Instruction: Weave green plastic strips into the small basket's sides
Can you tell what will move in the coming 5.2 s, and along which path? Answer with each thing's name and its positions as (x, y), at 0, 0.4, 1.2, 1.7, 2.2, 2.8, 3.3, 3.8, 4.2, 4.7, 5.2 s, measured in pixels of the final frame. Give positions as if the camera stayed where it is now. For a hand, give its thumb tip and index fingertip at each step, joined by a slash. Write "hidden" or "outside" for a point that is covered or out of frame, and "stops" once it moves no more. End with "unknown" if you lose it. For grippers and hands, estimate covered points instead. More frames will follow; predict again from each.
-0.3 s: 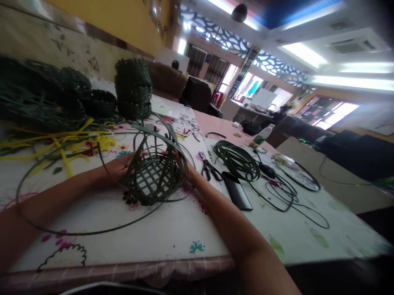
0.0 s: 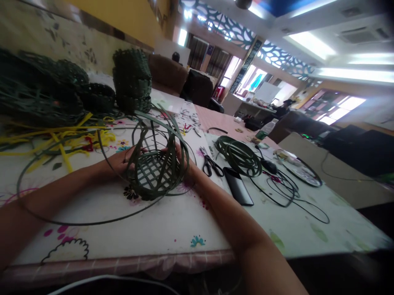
small unfinished green woven basket: (156, 166) (156, 165) (143, 145) (144, 145) (146, 146) (151, 145) (144, 137) (149, 126) (158, 140) (152, 136) (102, 89)
long green plastic weaving strip: (74, 224) (81, 227) (83, 218) (77, 220) (78, 216) (75, 217) (138, 208) (227, 114) (343, 11) (232, 93) (199, 118)
left hand: (138, 164)/(146, 152) (139, 163)/(145, 153) (116, 146)/(117, 145) (117, 144)/(118, 139) (123, 157)/(112, 137) (145, 172)/(141, 167) (135, 153)/(129, 156) (136, 141)/(130, 143) (144, 157)/(140, 160) (125, 149)/(116, 154) (91, 120)/(84, 123)

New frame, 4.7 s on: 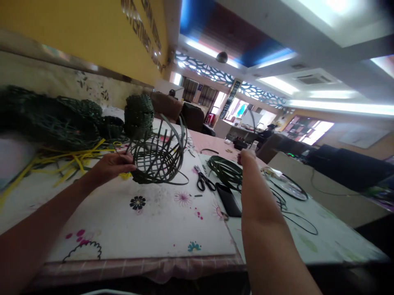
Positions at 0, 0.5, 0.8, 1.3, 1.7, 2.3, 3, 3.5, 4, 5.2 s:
small unfinished green woven basket: (158, 156) (126, 125) (146, 147) (153, 158) (160, 161) (160, 160) (156, 158) (164, 164) (166, 167) (157, 163)
long green plastic weaving strip: (213, 126) (193, 142) (185, 159) (188, 157) (193, 163) (192, 165) (189, 157) (196, 166) (195, 168) (192, 168)
left hand: (138, 165)/(130, 169) (116, 145)/(110, 147) (137, 160)/(133, 162) (147, 169)/(142, 173) (150, 172)/(146, 176) (152, 172)/(149, 175) (148, 169)/(146, 172) (156, 178)/(152, 181) (157, 183)/(155, 184) (152, 171)/(144, 173)

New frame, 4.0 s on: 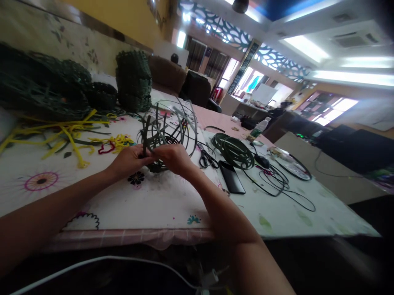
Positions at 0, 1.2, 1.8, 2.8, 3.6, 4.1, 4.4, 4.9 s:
small unfinished green woven basket: (165, 141) (154, 136) (153, 137) (151, 135) stops
long green plastic weaving strip: (197, 143) (194, 143) (195, 158) (194, 149) (187, 140) (188, 143) stops
left hand: (155, 159)/(153, 160) (149, 145)/(139, 147) (143, 142)/(134, 147) (151, 150)/(147, 151) stops
right hand: (156, 153)/(161, 161) (166, 148)/(165, 142) (161, 155)/(158, 157) (165, 148)/(163, 153) (161, 148)/(159, 152) (155, 152)/(154, 156) stops

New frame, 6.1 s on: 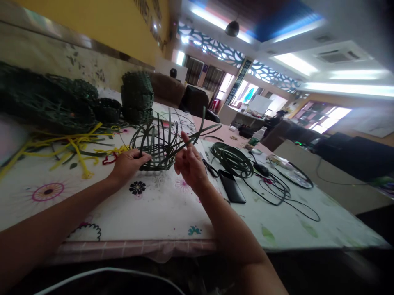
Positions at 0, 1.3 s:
long green plastic weaving strip: (200, 134) (189, 149)
left hand: (151, 157)/(148, 160) (144, 151)/(140, 155)
right hand: (186, 146)/(179, 130) (168, 166)/(167, 169)

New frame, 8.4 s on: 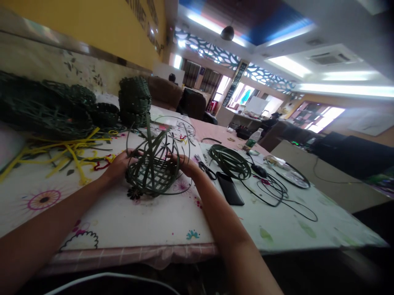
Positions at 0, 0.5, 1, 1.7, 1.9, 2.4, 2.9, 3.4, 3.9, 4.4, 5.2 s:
small unfinished green woven basket: (153, 166) (148, 158) (147, 158) (152, 157) (151, 159) (154, 154) (158, 151) (156, 148) (158, 147) (163, 153) (163, 153)
long green plastic weaving strip: (182, 191) (174, 179) (178, 161) (182, 154) (188, 161) (188, 161) (191, 163) (191, 153) (189, 144) (219, 208) (203, 173)
right hand: (169, 154)/(166, 159) (174, 159)/(176, 166) (156, 180)/(166, 189) (157, 182)/(158, 189) (156, 184)/(153, 183) (159, 176)/(164, 184) (160, 175)/(164, 182) (166, 167)/(167, 172) (173, 163)/(173, 162) (161, 172)/(162, 162) (171, 163)/(171, 165)

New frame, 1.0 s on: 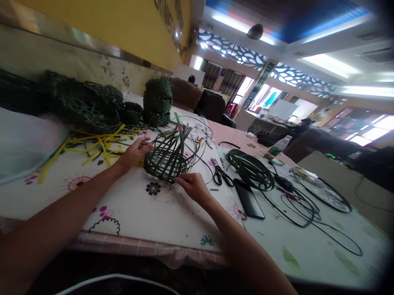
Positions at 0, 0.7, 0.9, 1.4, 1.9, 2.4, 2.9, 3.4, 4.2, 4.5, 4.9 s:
small unfinished green woven basket: (167, 156) (172, 156) (169, 158) (173, 152) (177, 150) (176, 147) (178, 147) (183, 152) (183, 153) (181, 147) (182, 150)
long green plastic weaving strip: (197, 162) (201, 155) (206, 163) (206, 163) (209, 165) (211, 155) (210, 146) (239, 217) (224, 178) (222, 166) (216, 170)
left hand: (149, 141)/(148, 139) (158, 166)/(153, 168) (156, 170)/(151, 171) (159, 160)/(155, 151) (175, 171)/(172, 166) (176, 165)/(171, 162) (175, 162)/(169, 159) (181, 173)/(175, 171) (179, 166)/(172, 164) (177, 159)/(170, 158) (181, 169)/(175, 168)
right hand: (173, 179)/(183, 189) (174, 180)/(174, 188) (173, 182)/(170, 181) (176, 175)/(181, 183) (177, 174)/(180, 182) (185, 167)/(185, 172) (193, 163)/(192, 163) (180, 171)/(182, 162) (191, 163)/(190, 166) (185, 169)/(183, 167) (180, 170)/(179, 171)

